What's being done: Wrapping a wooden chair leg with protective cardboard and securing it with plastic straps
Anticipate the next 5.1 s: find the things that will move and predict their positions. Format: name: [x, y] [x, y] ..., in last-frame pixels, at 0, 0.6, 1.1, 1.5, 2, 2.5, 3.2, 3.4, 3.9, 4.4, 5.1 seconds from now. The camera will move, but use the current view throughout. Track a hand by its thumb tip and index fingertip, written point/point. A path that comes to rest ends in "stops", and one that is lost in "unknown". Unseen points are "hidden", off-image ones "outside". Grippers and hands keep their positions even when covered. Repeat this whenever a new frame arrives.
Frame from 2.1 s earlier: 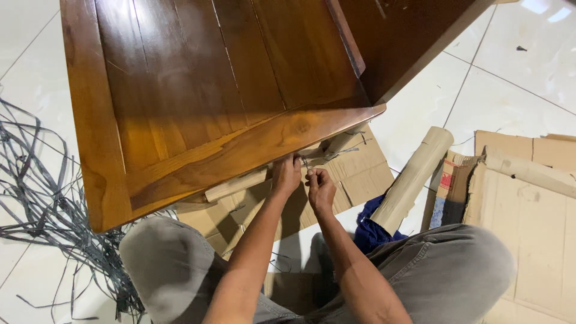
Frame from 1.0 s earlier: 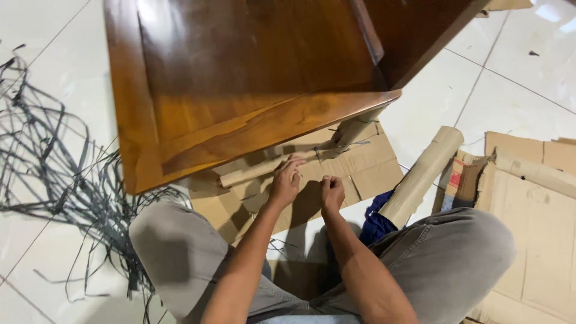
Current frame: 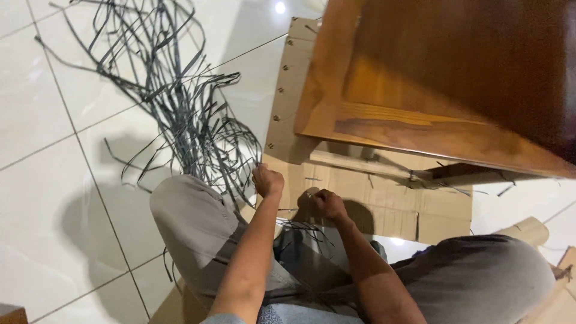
short black plastic strap: hidden hidden [256, 162] [310, 173] [354, 191] [370, 176] [368, 173] [372, 172] [372, 174] [372, 173] [367, 174]
left hand: [271, 172]/[268, 167] [253, 167]/[249, 161] [262, 162]/[260, 159] [315, 181]/[310, 177] [349, 205]/[351, 198] [371, 168]/[379, 154] [375, 163]/[370, 157] [375, 161]/[368, 158] [384, 157]/[372, 162] [385, 154]/[367, 159] [378, 155]/[362, 160]
right hand: [316, 199]/[315, 196] [316, 200]/[315, 197] [315, 200]/[316, 197] [325, 177]/[324, 182] [356, 186]/[356, 185] [374, 174]/[373, 172] [373, 167]/[376, 166] [373, 169]/[377, 165] [373, 170]/[373, 167] [375, 171]/[376, 168] [370, 173]/[371, 168]

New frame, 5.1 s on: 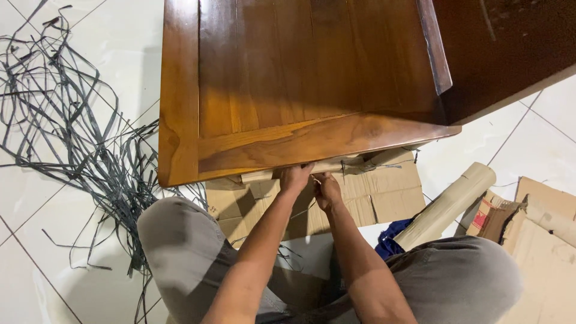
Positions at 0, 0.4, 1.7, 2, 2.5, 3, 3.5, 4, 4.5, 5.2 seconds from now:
short black plastic strap: [313, 180] [312, 178] [316, 160] [317, 165] [311, 167] [316, 169] [315, 169] [312, 167] stops
right hand: [317, 177]/[316, 172] [312, 184]/[313, 187] [341, 147]/[334, 149] [342, 173]/[339, 174] [307, 173]/[307, 169] [320, 175]/[320, 180] [316, 176]/[320, 179] [316, 171]/[315, 171] [320, 166]/[325, 165] [320, 166]/[318, 170]

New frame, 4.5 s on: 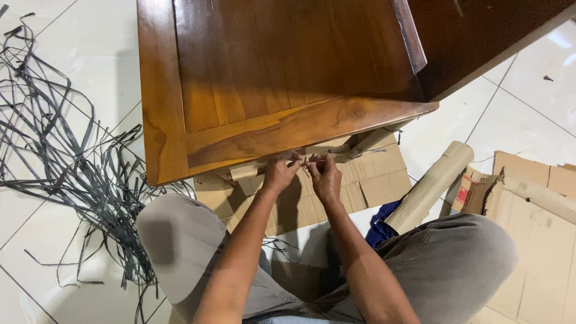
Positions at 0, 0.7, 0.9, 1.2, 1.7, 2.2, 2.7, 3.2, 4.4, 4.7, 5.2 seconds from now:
left hand: [300, 162]/[301, 159] [294, 155]/[294, 162] [307, 160]/[300, 161] [304, 156]/[290, 171] [294, 156]/[293, 156] [295, 153]/[288, 154] [306, 150]/[291, 167] [300, 158]/[299, 159] stops
right hand: [308, 163]/[313, 161] [307, 163]/[306, 167] [306, 162]/[306, 166] [305, 162]/[306, 165] [309, 171]/[311, 175] [308, 172]/[308, 174] [305, 164]/[306, 159] stops

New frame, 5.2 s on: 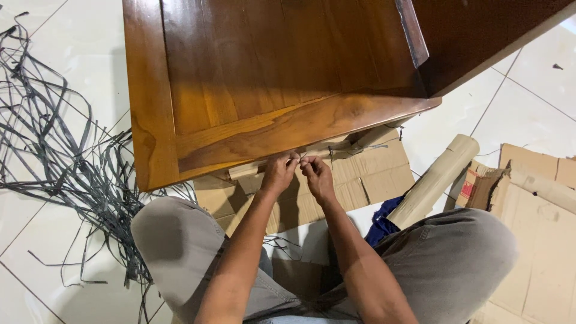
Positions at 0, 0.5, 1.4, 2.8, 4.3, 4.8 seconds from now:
short black plastic strap: [300, 158] [300, 160] [298, 160] [301, 173] stops
short black plastic strap: hidden hidden hidden hidden [183, 202] [228, 192]
left hand: [296, 161]/[299, 159] [298, 162]/[299, 161] [293, 157]/[293, 154] [269, 177]/[274, 163] [193, 201]/[182, 198] [238, 196]/[234, 194]
right hand: [304, 163]/[303, 162] [302, 164]/[302, 164] [302, 165]/[302, 169] [292, 192]/[294, 194] [272, 218]/[277, 214] [267, 208]/[273, 212]

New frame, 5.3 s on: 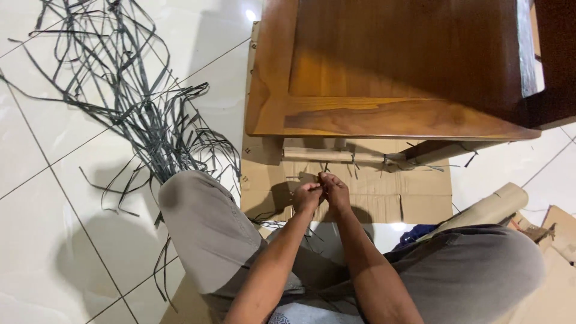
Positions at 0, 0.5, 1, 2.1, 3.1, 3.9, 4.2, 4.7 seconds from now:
short black plastic strap: [315, 183] [319, 179] [313, 170] [294, 161] [309, 164] [322, 164] [323, 163] [321, 168]
curled black strap offcut: hidden hidden [331, 198] [380, 193] [388, 189] stops
left hand: [322, 191]/[323, 188] [318, 182]/[319, 180] [307, 160]/[305, 161] [304, 156]/[302, 158] [303, 161]/[303, 159] [319, 160]/[321, 150] [323, 151]/[320, 149] [326, 147]/[318, 159]
right hand: [322, 175]/[322, 176] [328, 171]/[326, 173] [331, 172]/[331, 177] [368, 182]/[377, 185] [334, 183]/[335, 183] [329, 163]/[329, 162] [325, 164]/[328, 162] [322, 164]/[325, 164]

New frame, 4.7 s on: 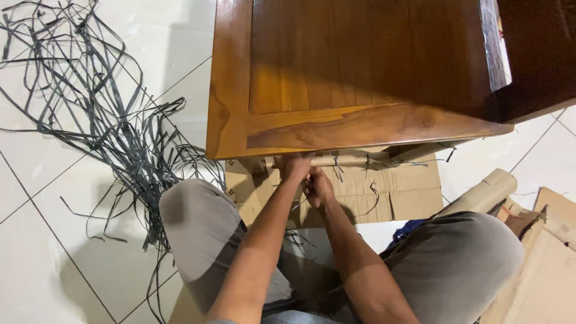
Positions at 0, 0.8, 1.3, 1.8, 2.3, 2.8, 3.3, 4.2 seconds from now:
short black plastic strap: [308, 175] [309, 161] [309, 160] [311, 158] [309, 165] stops
left hand: [312, 153]/[305, 166] [307, 155]/[306, 154] [306, 157]/[310, 152] [307, 156]/[307, 151] [305, 160]/[303, 163] [305, 161]/[305, 161] [305, 152]/[301, 149] [309, 158]/[307, 156]
right hand: [309, 171]/[311, 170] [317, 163]/[313, 171] [318, 145]/[317, 147] [328, 142]/[324, 142] [316, 169]/[316, 167] [310, 166]/[315, 176] [311, 176]/[309, 172] [311, 171]/[314, 173]

